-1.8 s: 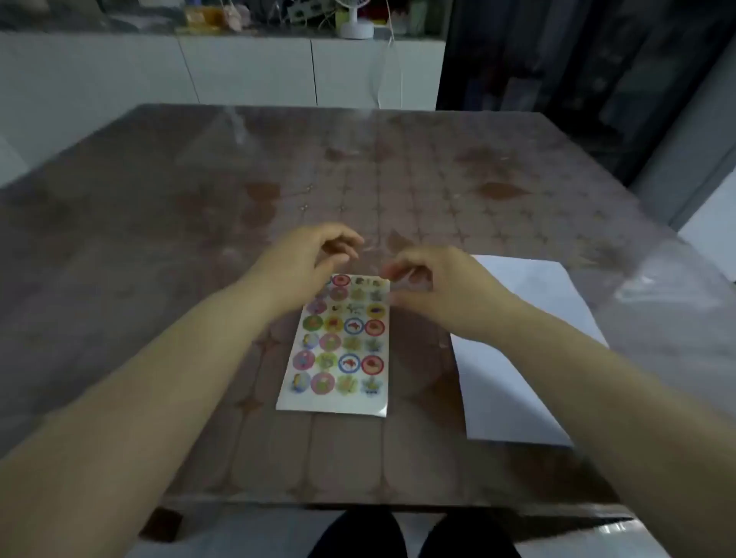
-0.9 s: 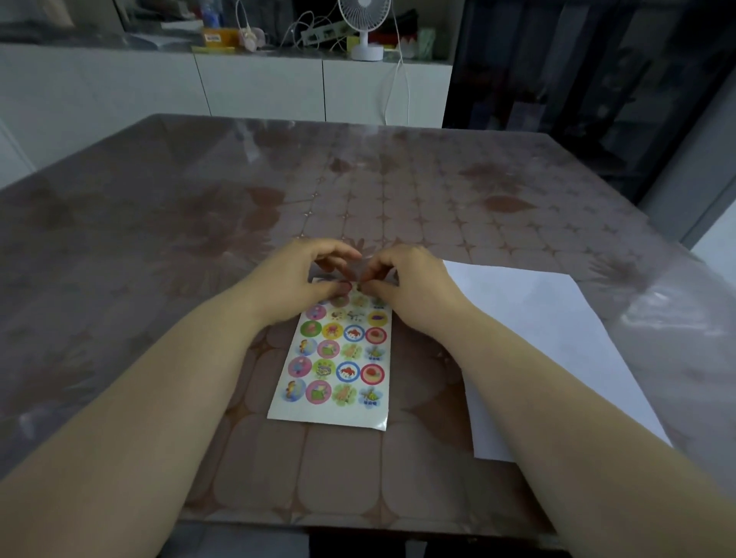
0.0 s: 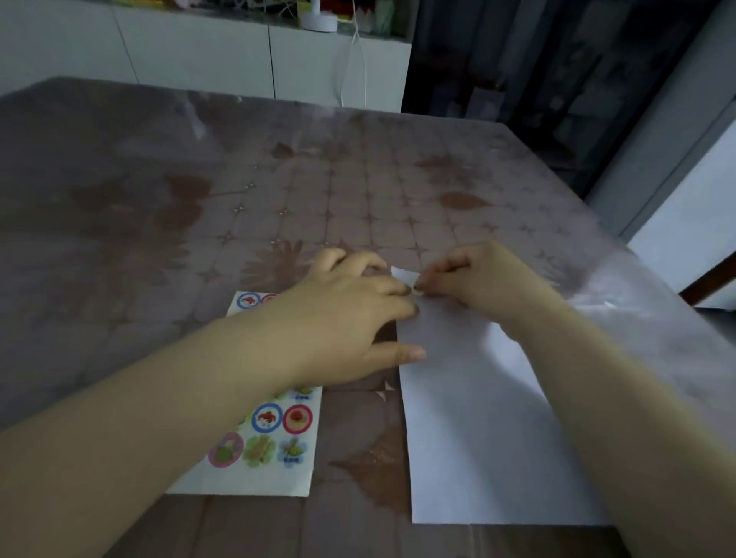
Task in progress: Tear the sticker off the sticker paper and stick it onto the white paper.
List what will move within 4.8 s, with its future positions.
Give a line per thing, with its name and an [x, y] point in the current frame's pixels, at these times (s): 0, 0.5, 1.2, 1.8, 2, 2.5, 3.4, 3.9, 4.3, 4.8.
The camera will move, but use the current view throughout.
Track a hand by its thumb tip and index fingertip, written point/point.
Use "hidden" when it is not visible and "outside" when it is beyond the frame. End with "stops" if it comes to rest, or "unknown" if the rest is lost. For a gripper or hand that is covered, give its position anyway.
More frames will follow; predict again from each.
colorful sticker sheet: [259, 405] [259, 405] [259, 405] [260, 378] [261, 376] [265, 374] [311, 357] [313, 352] [320, 355] [324, 357]
left hand: [434, 350]/[429, 301] [413, 362]/[424, 299] [399, 330]/[407, 280] [284, 329]/[296, 278] [287, 333]/[290, 288] [289, 323]/[280, 281] [295, 264]/[301, 249] [289, 257]/[292, 247] [299, 310]/[314, 242] [289, 280]/[298, 226]
right hand: [416, 281]/[418, 280] [407, 279]/[410, 285] [399, 283]/[432, 278] [291, 306]/[308, 288] [278, 307]/[292, 287] [285, 291]/[296, 269] [295, 269]/[302, 258] [285, 286]/[293, 265] [292, 272]/[296, 262] [292, 275]/[296, 266]

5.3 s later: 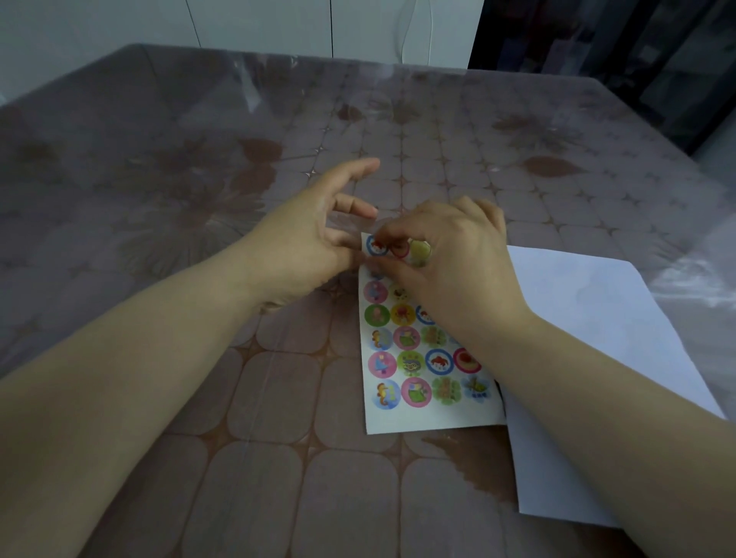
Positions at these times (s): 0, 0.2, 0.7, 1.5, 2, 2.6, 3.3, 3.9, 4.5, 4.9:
colorful sticker sheet: [416, 324] [416, 322] [401, 313] [404, 321] [408, 320] [411, 318] [410, 314] [410, 318] [394, 336] [395, 339]
red-rimmed round sticker: [399, 247] [399, 247] [399, 247] [384, 242] [386, 239] [388, 237] [391, 230] [382, 238] [536, 182] [540, 260]
left hand: [375, 260]/[387, 160] [376, 254]/[387, 158] [362, 243]/[381, 166] [386, 225]/[394, 201] [387, 221]/[402, 178] [388, 217]/[398, 178] [395, 217]/[415, 169] [377, 211]/[389, 176] [382, 233]/[405, 227] [399, 250]/[415, 229]
right hand: [368, 256]/[373, 240] [368, 253]/[371, 240] [401, 232]/[412, 204] [387, 237]/[381, 224] [382, 225]/[391, 217] [387, 227]/[400, 218] [381, 220]/[397, 213] [384, 236]/[393, 236] [526, 175]/[531, 179] [529, 257]/[530, 254]

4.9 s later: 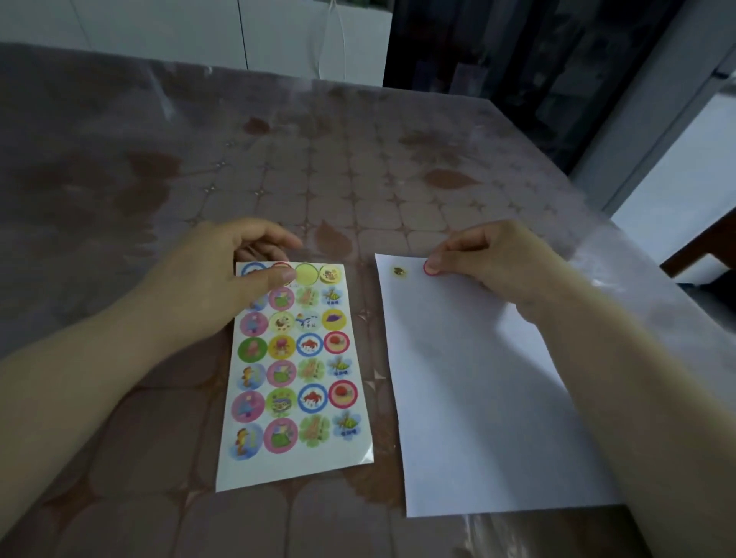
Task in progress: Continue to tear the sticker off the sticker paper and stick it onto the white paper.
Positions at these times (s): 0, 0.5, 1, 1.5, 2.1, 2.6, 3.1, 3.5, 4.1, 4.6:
colorful sticker sheet: [296, 358] [294, 351] [306, 359] [312, 367] [303, 368] [290, 359] [288, 359] [292, 360] [305, 363] [332, 349]
small yellow sticker with orange picture: [330, 274] [330, 274] [330, 274] [340, 271] [403, 235] [475, 269] [460, 273] [456, 273] hidden hidden
left hand: [296, 267]/[308, 245] [302, 260]/[316, 251] [305, 264]/[312, 256] [331, 287]/[325, 261] [314, 289]/[323, 251] [305, 280]/[319, 251] [305, 279]/[316, 254] [305, 275]/[318, 249] [311, 285]/[317, 239] [315, 273]/[330, 234]
right hand: [422, 265]/[424, 262] [417, 269]/[420, 263] [380, 239]/[391, 244] [335, 278]/[348, 269] [404, 242]/[406, 237] [469, 259]/[470, 260] [449, 267]/[454, 262] [450, 268]/[471, 246] [389, 245]/[396, 243] [338, 267]/[353, 262]

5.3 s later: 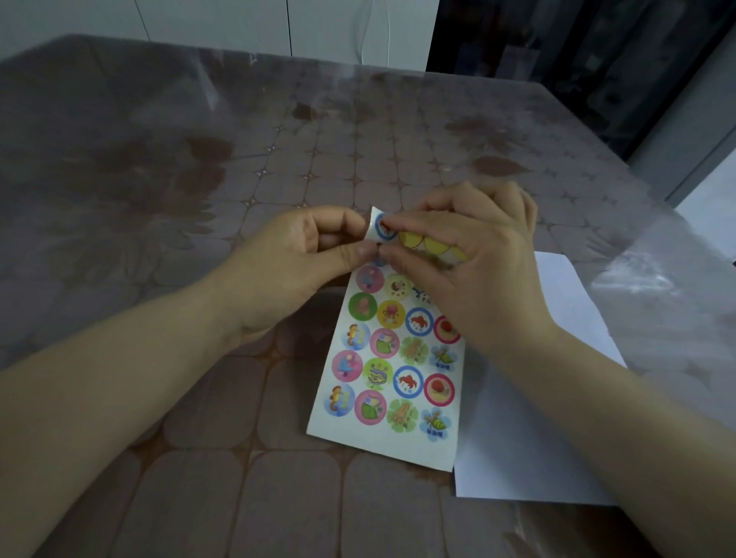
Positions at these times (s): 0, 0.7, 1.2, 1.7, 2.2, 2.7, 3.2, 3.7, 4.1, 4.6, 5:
colorful sticker sheet: [401, 328] [395, 338] [384, 332] [390, 337] [368, 334] [364, 312] [381, 305] [378, 305] [384, 306] [381, 310] [378, 312]
blue-rimmed round sticker: [385, 227] [381, 238] [381, 230] [381, 240] [431, 226] [551, 267] [541, 264] [535, 264] stops
light blue cartoon sticker: [377, 253] [377, 253] [377, 253] [377, 253] [377, 253] [377, 253] [377, 253] [377, 253] [377, 253] [349, 243] [357, 242]
left hand: [379, 252]/[383, 251] [385, 255]/[394, 260] [380, 242]/[387, 257] [378, 243]/[383, 257] [370, 242]/[364, 249] [346, 224]/[348, 231] [344, 227]/[345, 230] [342, 226]/[343, 228] [348, 229]/[372, 234] [338, 216]/[355, 186] [355, 221]/[372, 153]
right hand: [384, 230]/[386, 207] [383, 233]/[383, 230] [374, 238]/[379, 218] [383, 243]/[379, 241] [430, 225]/[434, 217] [541, 265]/[541, 246] [531, 263]/[529, 255] [521, 261]/[540, 246] [378, 247]/[380, 236] [353, 234]/[349, 220] [359, 232]/[357, 214]

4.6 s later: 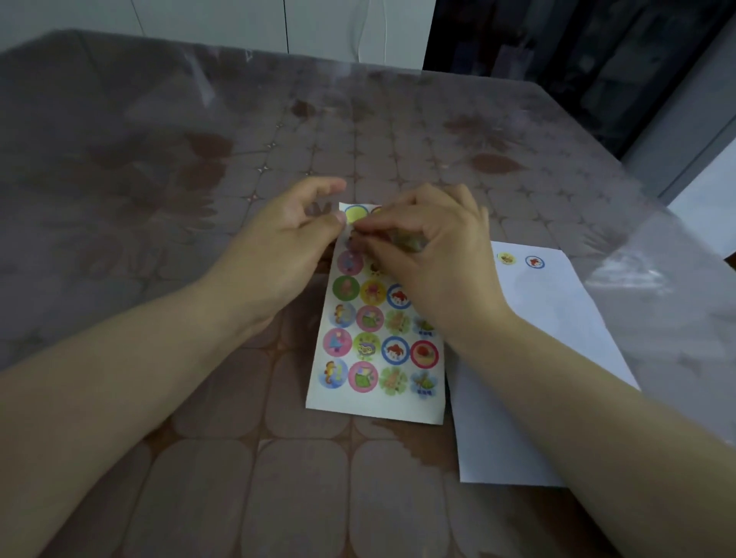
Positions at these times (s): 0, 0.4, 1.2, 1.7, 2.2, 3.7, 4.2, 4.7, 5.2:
colorful sticker sheet: [384, 304] [382, 305] [389, 301] [385, 306] [380, 319] [386, 302] [383, 315] [393, 312] [394, 315]
light blue cartoon sticker: [353, 238] [361, 237] [360, 234] [363, 239] [378, 240] hidden hidden hidden hidden
left hand: [342, 212]/[358, 182] [360, 215]/[376, 149] [356, 214]/[371, 141] [361, 216]/[376, 137] [355, 226]/[377, 177] [335, 216]/[350, 184] [378, 234]/[367, 180] [383, 227]/[373, 152] [382, 228]/[378, 160]
right hand: [357, 229]/[353, 215] [363, 226]/[361, 209] [365, 223]/[361, 211] [362, 232]/[362, 225] [371, 234]/[382, 239] [401, 234]/[410, 222] [385, 239]/[387, 209] [384, 241]/[395, 219] [382, 244]/[396, 222]

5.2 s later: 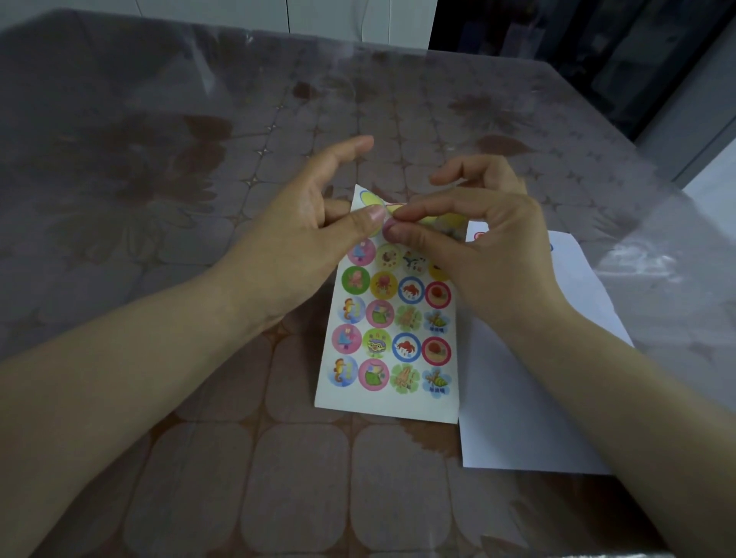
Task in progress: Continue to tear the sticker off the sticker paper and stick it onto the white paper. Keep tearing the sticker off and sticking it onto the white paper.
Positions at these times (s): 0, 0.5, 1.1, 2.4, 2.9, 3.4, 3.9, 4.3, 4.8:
colorful sticker sheet: [396, 298] [387, 310] [392, 276] [394, 230] [381, 250] [380, 254] [380, 232] [384, 223] [403, 254]
pink and green round sticker: [392, 228] [389, 242] [427, 224] [488, 201] [527, 227] [498, 258] [492, 260] stops
left hand: [384, 209]/[380, 137] [380, 219]/[376, 150] [380, 283]/[371, 224] [387, 225]/[340, 147] [365, 235]/[341, 110] [357, 240]/[381, 205] [355, 225]/[375, 181] [357, 214]/[373, 165] [375, 248]/[366, 165]
right hand: [383, 225]/[397, 201] [381, 243]/[387, 230] [421, 225]/[426, 218] [426, 219]/[482, 211] [512, 220]/[513, 224] [489, 249]/[488, 247] [478, 254]/[481, 252] [480, 229]/[506, 233] [426, 185]/[441, 158]

